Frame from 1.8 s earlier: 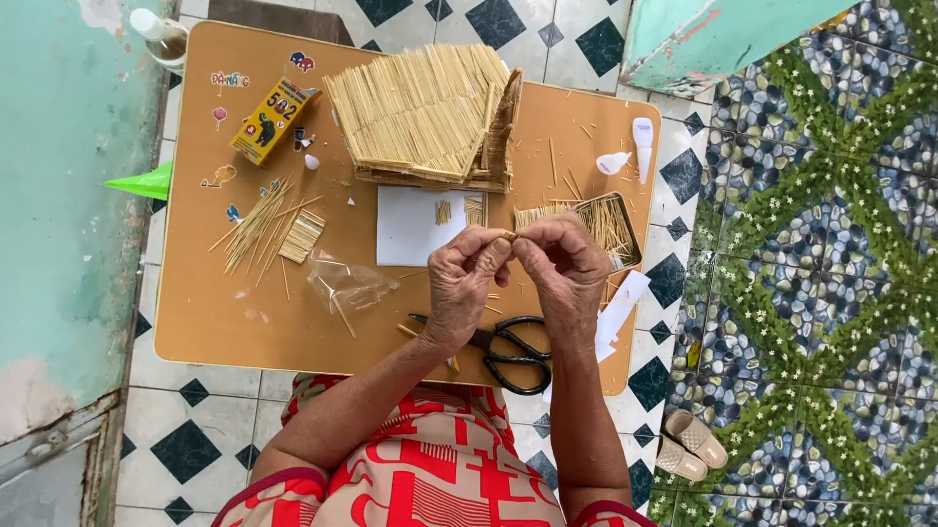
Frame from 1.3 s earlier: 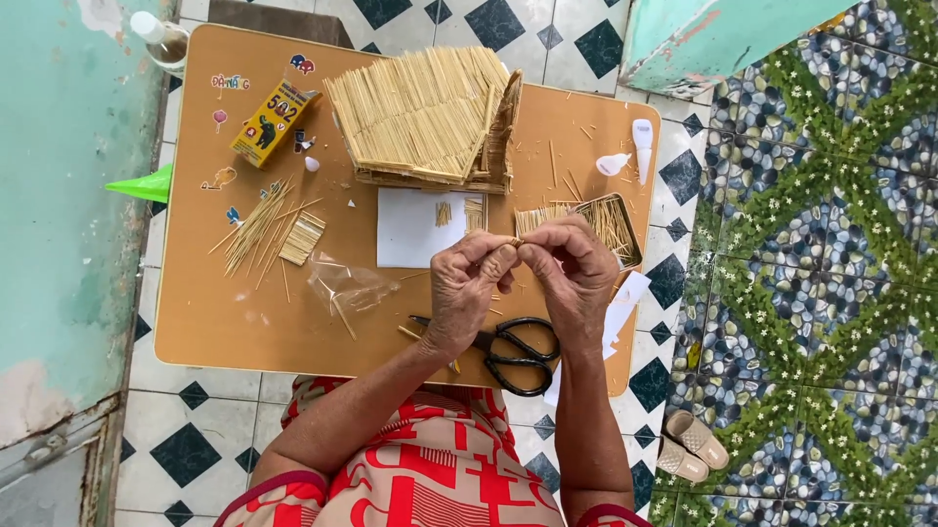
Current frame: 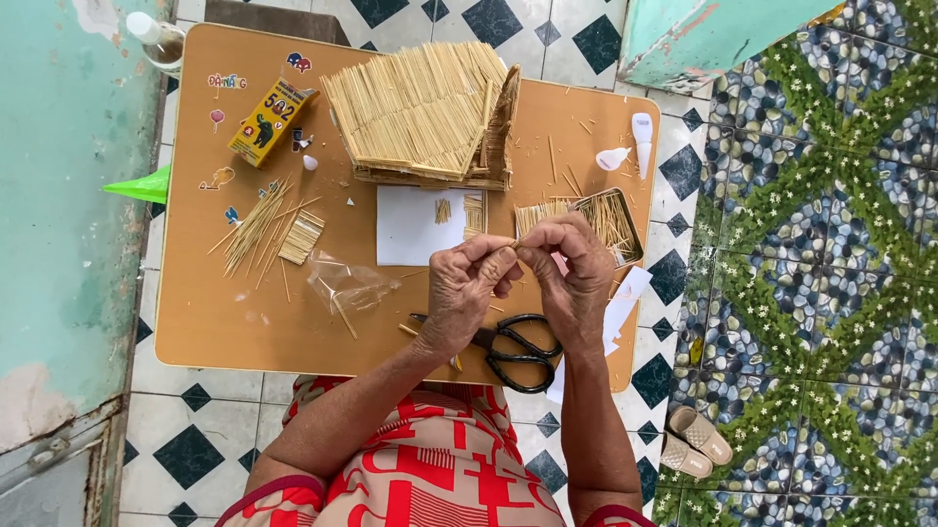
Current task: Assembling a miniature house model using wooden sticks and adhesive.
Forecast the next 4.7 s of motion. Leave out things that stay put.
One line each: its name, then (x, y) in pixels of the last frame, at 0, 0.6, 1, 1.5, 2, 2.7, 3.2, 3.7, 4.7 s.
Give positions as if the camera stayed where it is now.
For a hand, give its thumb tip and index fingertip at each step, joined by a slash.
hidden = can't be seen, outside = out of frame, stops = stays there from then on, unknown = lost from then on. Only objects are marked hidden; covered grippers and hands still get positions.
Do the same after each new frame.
small bundle of wooden sticks: (513, 244) (488, 229) (499, 238) (500, 245) (492, 246) (526, 270) stops
left hand: (514, 250)/(522, 250) (486, 233)/(498, 238) (502, 243)/(513, 250) (500, 247)/(514, 253) (491, 249)/(504, 256) (522, 265)/(532, 271) (509, 259)/(520, 271) (517, 259)/(527, 263) (521, 268)/(526, 264)
right hand: (518, 241)/(525, 239) (490, 308)/(499, 310) (494, 302)/(505, 310) (487, 314)/(504, 309) (500, 312)/(506, 317) (539, 273)/(548, 273) (527, 269)/(537, 266) (525, 260)/(534, 261) (532, 265)/(536, 253)

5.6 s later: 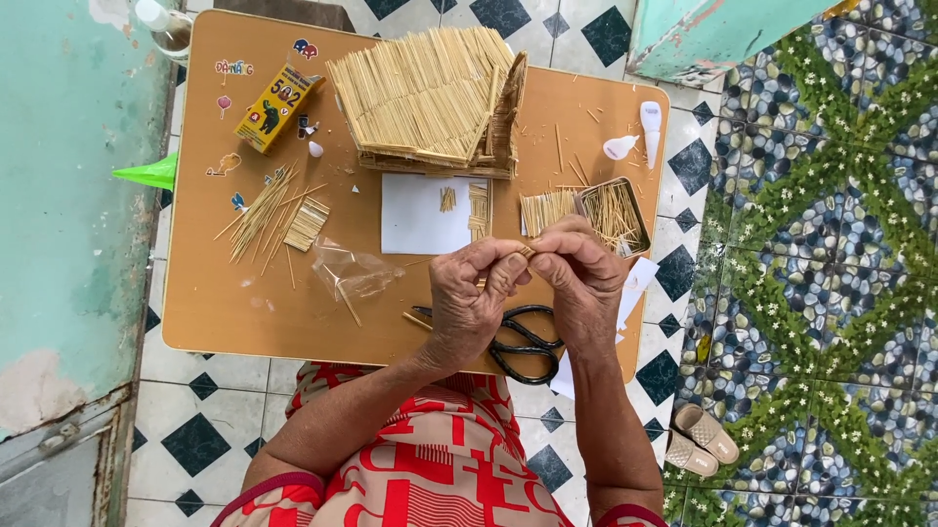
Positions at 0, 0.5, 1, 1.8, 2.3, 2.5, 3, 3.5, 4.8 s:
small bundle of wooden sticks: (528, 252) (527, 253) (516, 247) (517, 242) (511, 226) (509, 224) (506, 219) (505, 226) (503, 217)
left hand: (524, 252)/(532, 255) (524, 250)/(532, 249) (522, 250)/(528, 249) (514, 239)/(510, 242) (510, 232)/(513, 222) (505, 224)/(508, 212) (503, 234)/(499, 213) (513, 229)/(509, 221) (494, 207)/(510, 205)
right hand: (535, 254)/(537, 244) (551, 239)/(533, 241) (520, 254)/(517, 242) (524, 245)/(526, 246) (508, 233)/(504, 237) (505, 229)/(502, 236) (507, 228)/(503, 234) (504, 228)/(503, 225) (503, 197)/(511, 206)

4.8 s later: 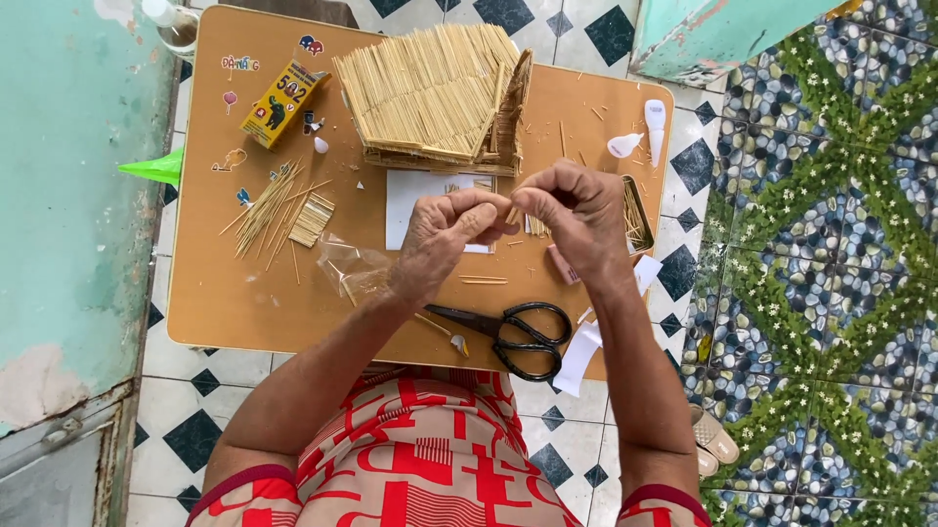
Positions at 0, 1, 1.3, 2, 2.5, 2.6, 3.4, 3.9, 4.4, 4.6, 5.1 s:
small bundle of wooden sticks: (509, 212) (482, 189) (473, 206) (453, 206) (447, 200) (444, 197) (484, 237) stops
left hand: (499, 203)/(515, 201) (501, 204)/(502, 196) (474, 204)/(477, 199) (456, 210)/(462, 212) (450, 204)/(456, 207) (447, 201)/(453, 204) (481, 235)/(490, 240) stops
right hand: (509, 193)/(517, 202) (482, 180)/(492, 193) (497, 207)/(499, 200) (518, 236)/(527, 242) (532, 234)/(520, 207) (534, 224)/(524, 213) (489, 235)/(492, 224) (488, 231)/(493, 227) (493, 228)/(497, 216) (497, 225)/(499, 224) (487, 229)/(494, 229)

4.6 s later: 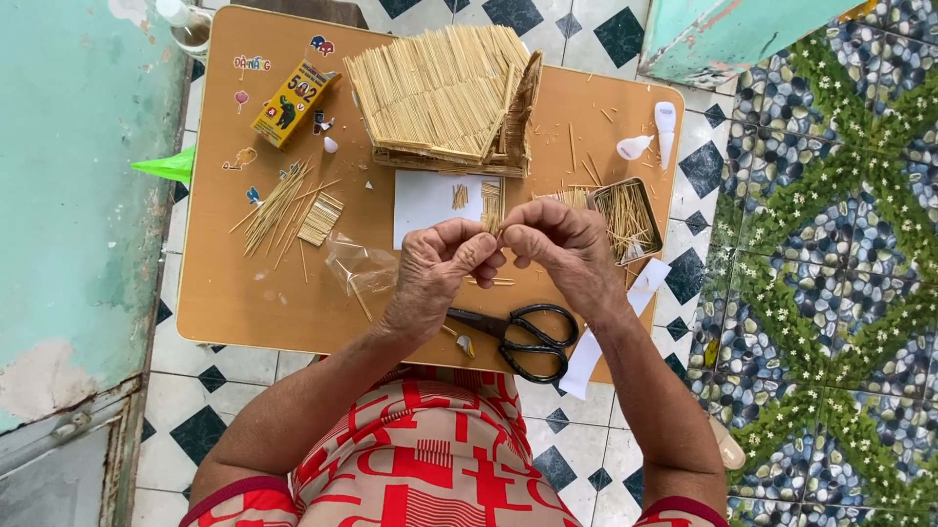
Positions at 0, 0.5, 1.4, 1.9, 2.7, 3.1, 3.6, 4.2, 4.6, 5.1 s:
small bundle of wooden sticks: (497, 233) (495, 234) (495, 229) (489, 225) (489, 222) (486, 219) (485, 228) (483, 224) (483, 222) (480, 217)
right hand: (507, 226)/(508, 225) (497, 230)/(503, 230) (495, 228)/(506, 226) (488, 226)/(498, 222) (490, 223)/(495, 216) (485, 221)/(490, 211) (481, 220)/(490, 218) (484, 213)/(492, 219) (490, 204)/(483, 209) (485, 218)/(490, 209)

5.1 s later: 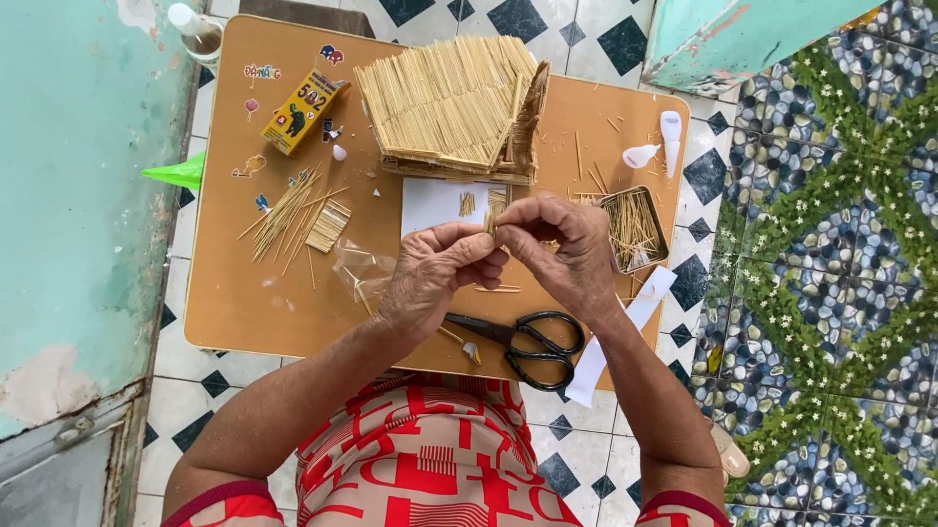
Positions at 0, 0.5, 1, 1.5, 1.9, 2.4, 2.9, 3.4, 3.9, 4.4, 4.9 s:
small bundle of wooden sticks: (490, 227) (495, 229) (500, 230) (503, 230) (519, 232) (518, 233) (511, 227) (518, 229) (531, 221) (540, 231) (507, 253)
left hand: (492, 238)/(498, 241) (496, 240)/(503, 241) (502, 239)/(507, 244) (520, 237)/(522, 247) (517, 239)/(536, 240) (515, 248)/(532, 233) (523, 241)/(529, 232) (531, 239)/(533, 236) (541, 231)/(541, 221) (544, 240)/(551, 229) (481, 240)/(499, 231)
right hand: (495, 228)/(500, 220) (502, 229)/(507, 224) (506, 230)/(511, 222) (503, 237)/(506, 218) (514, 223)/(522, 217) (516, 223)/(527, 215) (511, 222)/(517, 223) (517, 237)/(514, 217) (527, 228)/(530, 217) (535, 233)/(537, 226) (519, 259)/(516, 257)

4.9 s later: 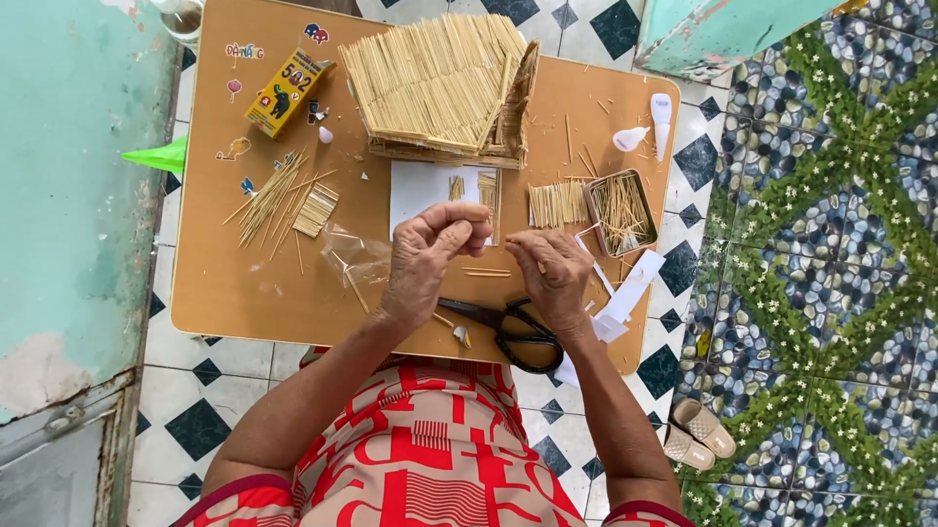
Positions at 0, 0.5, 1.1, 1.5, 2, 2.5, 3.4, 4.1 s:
small bundle of wooden sticks: (495, 234) (511, 248) (511, 249) (511, 248) (516, 247) (511, 244) (492, 248) (491, 246)
left hand: (469, 220)/(487, 211) (507, 252)/(515, 252) (503, 255)/(510, 255) (503, 255)/(511, 251) (508, 254)/(514, 255) (503, 249)/(511, 249) (475, 250)/(481, 251) (471, 249)/(477, 251)

